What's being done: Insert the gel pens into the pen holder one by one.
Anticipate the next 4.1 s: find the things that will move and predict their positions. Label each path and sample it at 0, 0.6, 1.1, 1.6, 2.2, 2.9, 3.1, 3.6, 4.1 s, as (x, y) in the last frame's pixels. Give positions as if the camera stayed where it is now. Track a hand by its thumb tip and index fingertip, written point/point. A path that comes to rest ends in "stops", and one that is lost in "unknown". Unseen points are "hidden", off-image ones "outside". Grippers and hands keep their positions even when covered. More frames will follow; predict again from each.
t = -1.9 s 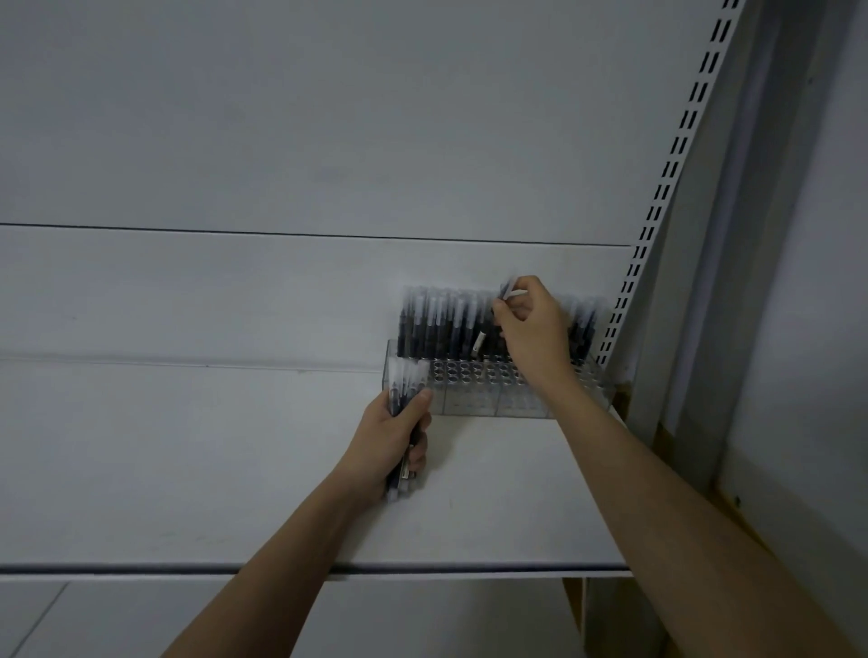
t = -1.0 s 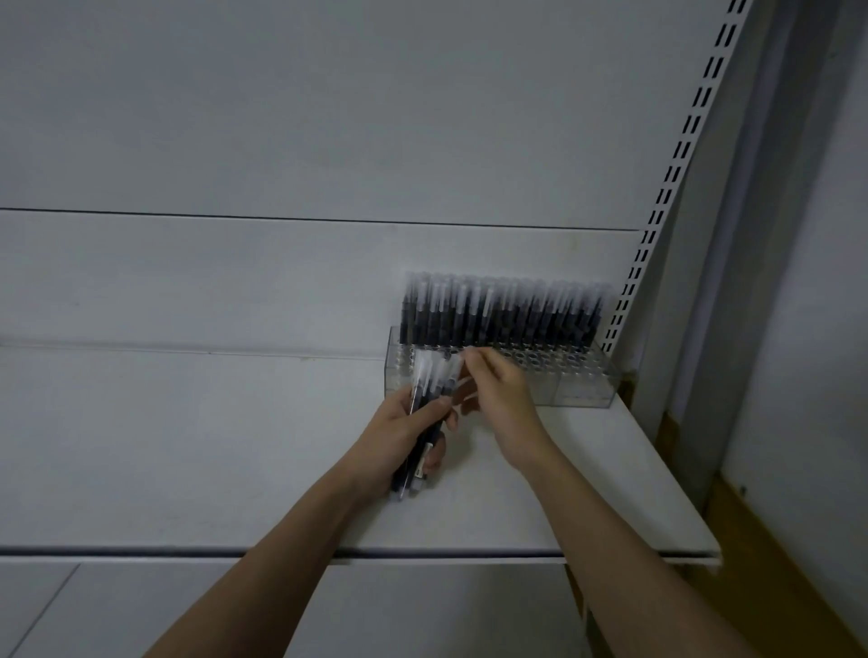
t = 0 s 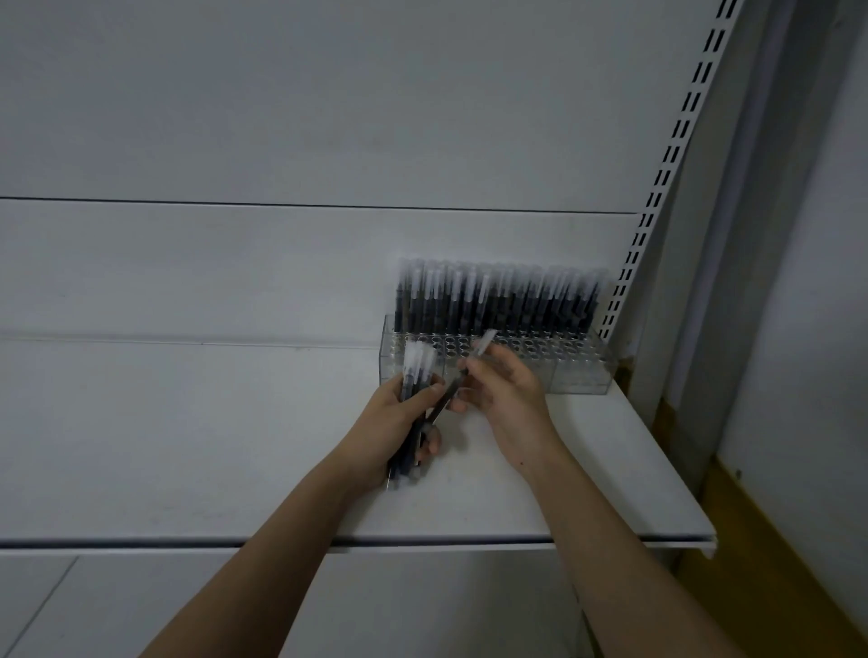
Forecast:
bunch of black gel pens: (411, 411) (411, 408) (411, 409) (413, 409) (414, 409) (422, 414) (456, 400) (473, 386) (465, 348)
black gel pen: (457, 381) (515, 287) (498, 296) hidden hidden hidden hidden hidden hidden
black gel pen: hidden hidden hidden hidden hidden hidden hidden (506, 356) (532, 273)
left hand: (442, 384)/(447, 389) (441, 383)/(438, 387) (442, 382)/(440, 388) (442, 381)/(445, 386) (438, 381)/(447, 387) (447, 387)/(458, 390) (481, 373)/(492, 373) (499, 364)/(501, 360) (483, 342)/(491, 342)
right hand: (469, 363)/(467, 352) (519, 268)/(517, 269) (502, 277)/(505, 284) (499, 303)/(514, 295) (471, 379)/(463, 391) (478, 358)/(461, 377) (482, 352)/(478, 359) (521, 314)/(514, 296) (546, 242)/(566, 216)

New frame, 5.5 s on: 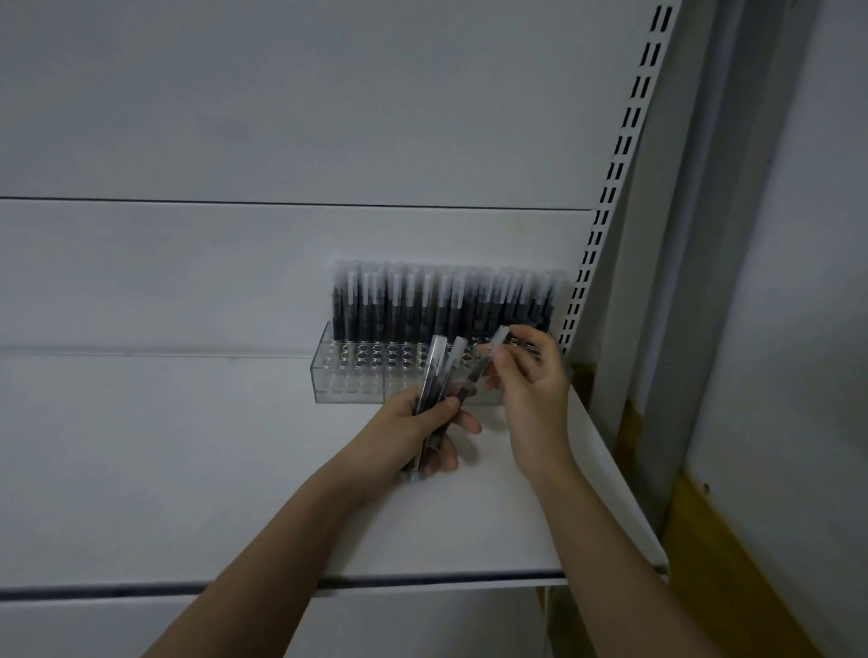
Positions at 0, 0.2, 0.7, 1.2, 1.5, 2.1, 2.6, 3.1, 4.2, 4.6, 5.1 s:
bunch of black gel pens: (430, 403) (430, 403) (422, 390) (422, 385) (424, 388) (429, 403) (421, 398) (423, 395) (422, 402) (437, 405) hidden
black gel pen: (476, 372) (476, 371) (497, 301) (472, 305) hidden hidden hidden hidden hidden hidden hidden
black gel pen: hidden hidden hidden hidden hidden (454, 385) (468, 385) (503, 298) hidden hidden hidden
left hand: (458, 399)/(469, 401) (456, 398)/(468, 398) (446, 388)/(457, 379) (446, 387)/(455, 379) (443, 383)/(461, 377) (460, 396)/(476, 404) (449, 386)/(470, 382) (442, 376)/(465, 376) (455, 390)/(457, 410) (456, 383)/(458, 426) (441, 372)/(469, 382)
right hand: (495, 350)/(506, 330) (492, 351)/(507, 328) (513, 274)/(532, 249) (472, 290)/(473, 266) (484, 300)/(484, 270) (463, 361)/(473, 338) (492, 348)/(504, 336) (522, 259)/(530, 244) (456, 366)/(460, 346) (462, 375)/(471, 349) (530, 321)/(542, 300)

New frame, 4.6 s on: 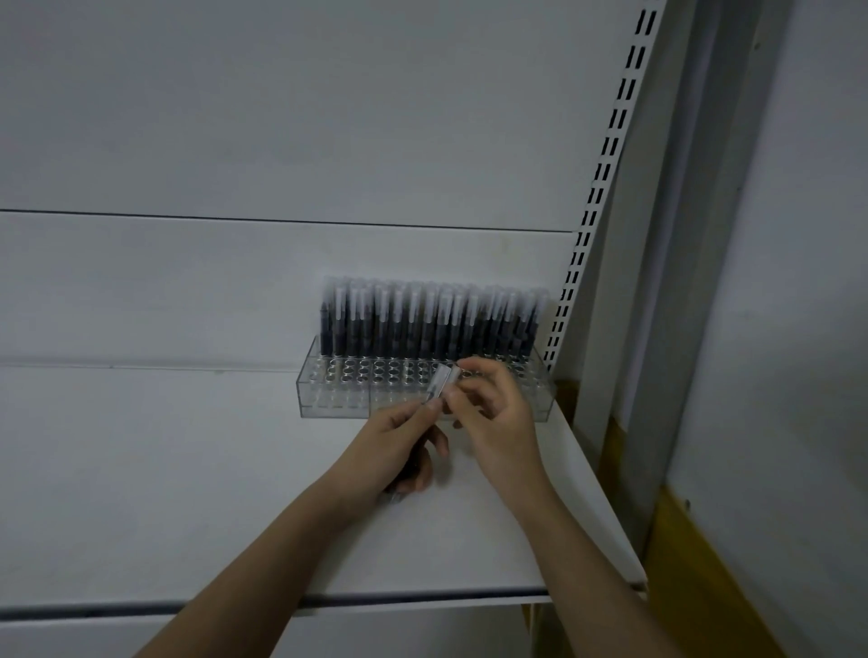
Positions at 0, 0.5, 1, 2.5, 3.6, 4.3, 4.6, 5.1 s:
black gel pen: hidden (486, 366) (500, 306) hidden hidden hidden hidden hidden
black gel pen: hidden (410, 417) (412, 406) (428, 421) (514, 303) (508, 327) hidden hidden
left hand: (440, 399)/(442, 442) (425, 389)/(453, 398) (420, 387)/(442, 392) (433, 400)/(455, 442) (486, 475)/(484, 435) (488, 471)/(485, 440) (453, 425)/(451, 418) (42, 379)/(42, 360)
right hand: (447, 391)/(456, 365) (513, 339)/(525, 319) (516, 268)/(522, 250) (448, 392)/(447, 370) (522, 272)/(526, 259) (504, 316)/(509, 317) (500, 284)/(492, 262) (41, 318)/(68, 300)

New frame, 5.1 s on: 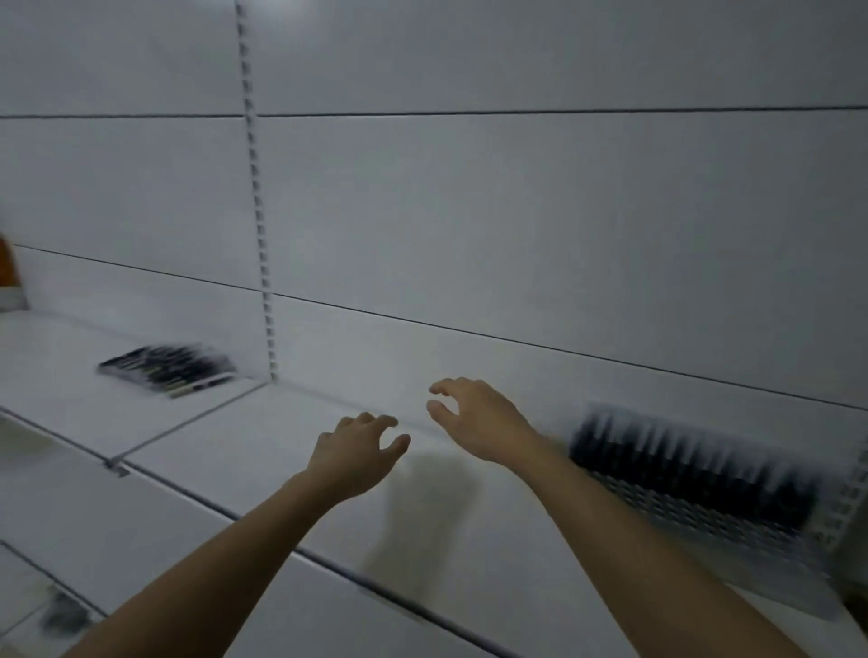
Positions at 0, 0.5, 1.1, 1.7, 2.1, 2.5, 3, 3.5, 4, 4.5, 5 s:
bunch of black gel pens: hidden hidden hidden (205, 370) (218, 354) (186, 351) (225, 354) (346, 423) (534, 551) (672, 553) (712, 541)
left hand: (408, 433)/(397, 417) (175, 424)/(163, 403) (191, 384)/(177, 364) (203, 383)/(195, 375) (224, 375)/(222, 359) (195, 364)/(208, 346) (227, 362)/(231, 362) (352, 434)/(361, 424) (554, 604)/(550, 589) (693, 581)/(698, 570) (746, 571)/(743, 567)
right hand: (430, 397)/(431, 385) (217, 400)/(238, 391) (238, 392)/(249, 384) (240, 396)/(250, 386) (205, 337)/(240, 322) (170, 350)/(180, 320) (232, 342)/(265, 334) (379, 472)/(430, 461) (605, 540)/(616, 527) (742, 527)/(744, 523) (801, 502)/(805, 494)

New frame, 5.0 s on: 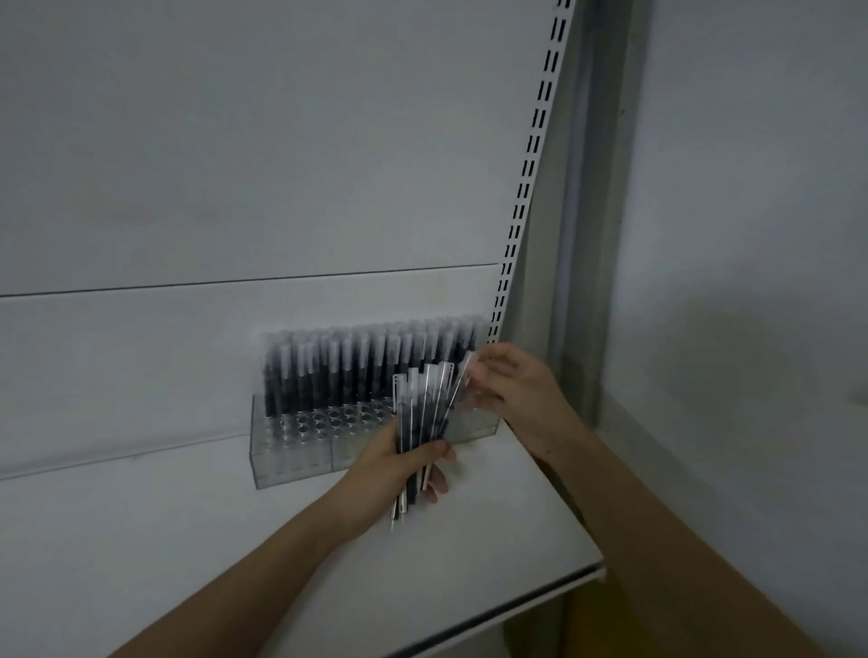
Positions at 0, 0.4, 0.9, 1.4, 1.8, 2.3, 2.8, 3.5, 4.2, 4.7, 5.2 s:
bunch of black gel pens: (416, 434) (409, 434) (407, 440) (415, 459) (421, 464) (414, 459) (412, 458) (408, 457) (404, 454) (406, 455) (322, 444)
black gel pen: (452, 407) (484, 338) (460, 362) hidden hidden hidden hidden hidden hidden hidden hidden
black gel pen: hidden hidden hidden hidden hidden (483, 403) (478, 349) hidden hidden hidden hidden
black gel pen: hidden hidden hidden hidden hidden hidden hidden (438, 428) (479, 381) (482, 360) hidden
left hand: (444, 448)/(442, 443) (434, 439)/(434, 440) (438, 441)/(431, 436) (443, 461)/(440, 463) (451, 476)/(445, 467) (443, 465)/(439, 457) (443, 464)/(436, 449) (436, 460)/(442, 463) (435, 455)/(438, 448) (433, 458)/(438, 452) (365, 445)/(370, 428)
right hand: (469, 368)/(471, 358) (495, 305)/(498, 296) (462, 347)/(461, 329) (452, 437)/(445, 434) (451, 430)/(451, 429) (502, 380)/(497, 381) (479, 325)/(484, 326) (469, 363)/(479, 355) (494, 358)/(491, 349) (482, 349)/(481, 351) (383, 376)/(381, 380)

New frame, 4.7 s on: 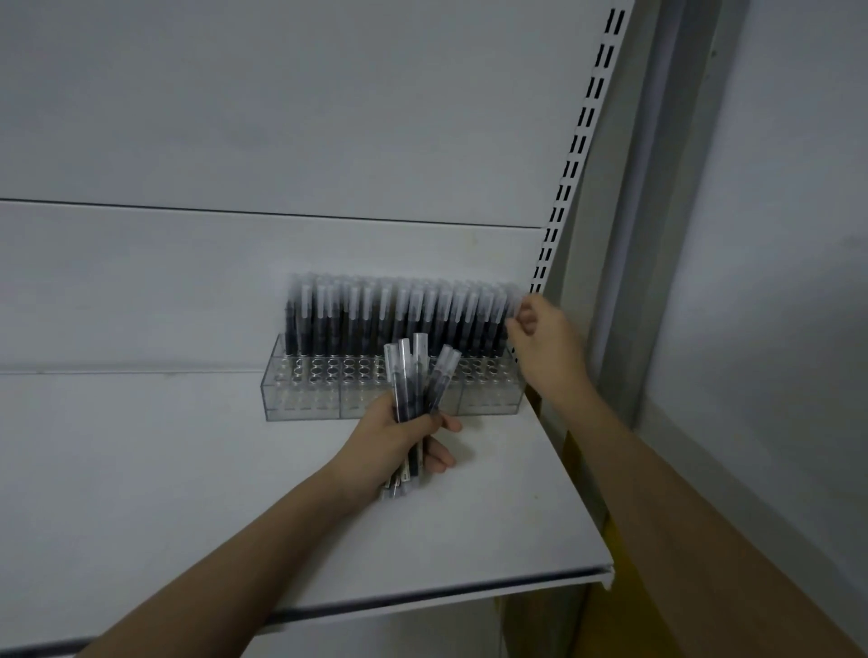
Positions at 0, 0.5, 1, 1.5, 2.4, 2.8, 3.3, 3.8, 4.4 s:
bunch of black gel pens: (411, 411) (324, 380) (197, 353) (191, 354) (184, 353) (192, 350) (197, 350) (183, 349) (178, 346)
black gel pen: hidden hidden (252, 327) (266, 305) (283, 329) (271, 331) hidden hidden hidden
black gel pen: hidden hidden hidden (220, 328) (217, 325) (230, 326) (234, 334) (295, 307) (286, 332)
left hand: (438, 419)/(445, 413) (365, 388)/(375, 374) (237, 347)/(252, 341) (224, 344)/(237, 342) (212, 332)/(227, 333) (218, 331)/(243, 334) (227, 337)/(257, 332) (212, 327)/(215, 332) (206, 325)/(219, 327)
right hand: (511, 318)/(510, 319) (395, 324)/(393, 328) (253, 294)/(267, 303) (278, 285)/(280, 265) (280, 318)/(285, 304) (272, 302)/(281, 299) (224, 318)/(234, 272) (298, 279)/(317, 243) (284, 313)/(284, 282)

